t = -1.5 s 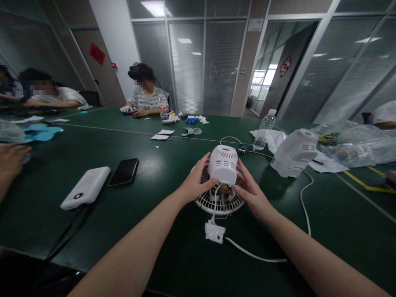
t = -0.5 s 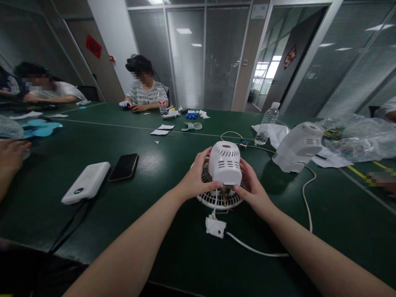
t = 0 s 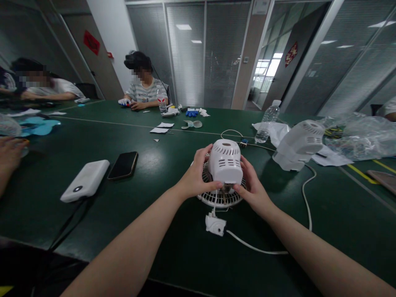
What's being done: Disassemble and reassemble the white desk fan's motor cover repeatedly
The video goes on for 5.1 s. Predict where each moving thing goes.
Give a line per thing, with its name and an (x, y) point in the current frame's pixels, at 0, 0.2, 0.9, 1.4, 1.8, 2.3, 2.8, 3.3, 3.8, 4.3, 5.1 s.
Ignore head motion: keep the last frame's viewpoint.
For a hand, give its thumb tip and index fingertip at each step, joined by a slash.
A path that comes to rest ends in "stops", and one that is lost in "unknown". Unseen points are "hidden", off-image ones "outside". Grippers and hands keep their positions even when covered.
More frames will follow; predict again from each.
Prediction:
white fan grille with motor: (221, 190) (221, 190) (221, 190) (221, 190) (221, 190) (221, 190) (221, 190) (221, 190) (221, 190) (223, 192) (222, 180)
left hand: (222, 186)/(213, 145) (223, 186)/(213, 144) (223, 189)/(212, 144) (222, 191)/(211, 144) (223, 191)/(212, 144) (226, 190)/(214, 144) (224, 192)/(213, 144) (224, 192)/(216, 145) (225, 188)/(212, 142) (227, 198)/(217, 144) (221, 188)/(214, 144)

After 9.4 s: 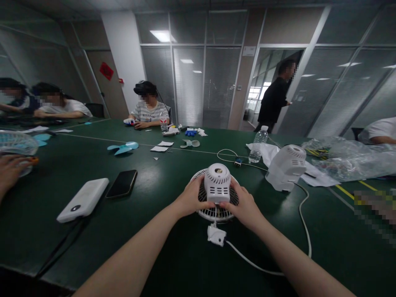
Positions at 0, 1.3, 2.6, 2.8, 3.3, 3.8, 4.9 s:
white vented motor cover: (218, 182) (227, 181) (225, 181) (224, 181) (226, 179) (215, 179) (225, 181)
left hand: (214, 205)/(209, 175) (210, 190)/(210, 182) (213, 193)/(209, 180) (211, 193)/(209, 180) (212, 192)/(212, 189) (200, 181)/(205, 179) (210, 193)/(210, 178)
right hand: (222, 202)/(229, 175) (232, 197)/(240, 174) (232, 198)/(235, 175) (231, 200)/(235, 176) (237, 192)/(239, 179) (231, 208)/(223, 198) (231, 202)/(236, 178)

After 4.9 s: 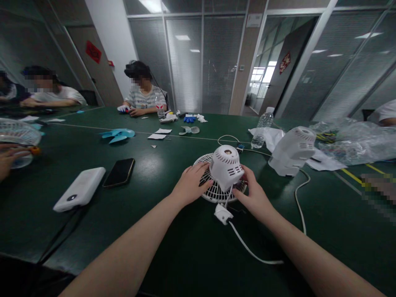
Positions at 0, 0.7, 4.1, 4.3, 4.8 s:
white vented motor cover: (226, 167) (227, 169) (267, 130) (230, 130) (210, 125)
white fan grille with motor: (220, 181) (218, 188) (380, 276) stops
stack of white motor covers: (292, 152) (292, 152) (255, 154) (221, 155) (199, 145)
left hand: (211, 180)/(211, 164) (212, 181)/(208, 168) (193, 173)/(195, 171) (196, 175)/(196, 169) (205, 183)/(206, 172)
right hand: (233, 188)/(239, 164) (230, 187)/(239, 163) (259, 141)/(281, 132) (224, 142)/(245, 131) (220, 156)/(236, 137)

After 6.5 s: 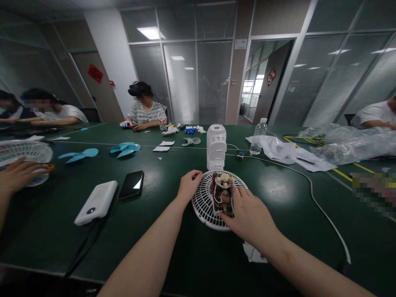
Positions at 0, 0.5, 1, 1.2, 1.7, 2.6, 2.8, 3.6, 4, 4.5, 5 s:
white vented motor cover: (217, 137) (217, 137) (216, 136) (215, 136) (234, 141) (224, 171) (224, 174) (227, 180) stops
white wired switch box: (255, 253) (255, 253) (255, 253) (255, 253) (255, 253) (255, 253) (255, 253) (255, 253) (255, 253) (249, 252) (222, 248)
left hand: (201, 175)/(203, 174) (202, 175)/(203, 173) (204, 176)/(204, 173) (204, 176)/(204, 173) (204, 176)/(203, 173) (211, 171)/(212, 162) (211, 172)/(214, 164) (216, 179)/(217, 167) stops
right hand: (221, 211)/(228, 188) (241, 183)/(234, 178) (213, 144)/(225, 125) (213, 141)/(225, 124) (240, 144)/(248, 134) (236, 184)/(238, 164) (237, 186)/(238, 166) (238, 189)/(238, 168) (251, 221)/(242, 189) (245, 246)/(248, 246) (231, 222)/(237, 234)

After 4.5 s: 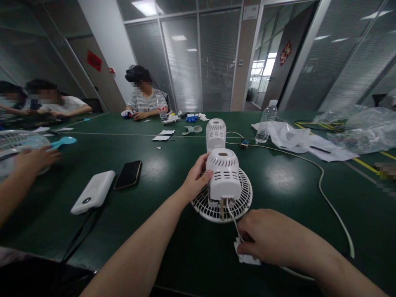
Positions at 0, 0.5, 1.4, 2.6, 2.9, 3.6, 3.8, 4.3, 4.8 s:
white wired switch box: (247, 252) (215, 248) (228, 248) (226, 255) stops
left hand: (212, 171)/(214, 155) (211, 170)/(213, 155) (212, 171)/(215, 155) (211, 167)/(215, 156) (211, 168)/(215, 155) (216, 178)/(215, 156) (215, 177)/(215, 156) (219, 182)/(218, 155) (220, 183)/(217, 154)
right hand: (243, 246)/(246, 245) (228, 219)/(233, 233) (225, 258)/(224, 251) (236, 182)/(238, 162) (229, 190)/(237, 160) (229, 195)/(237, 159) (228, 196)/(236, 159) (229, 198)/(235, 158) (230, 201)/(234, 158)

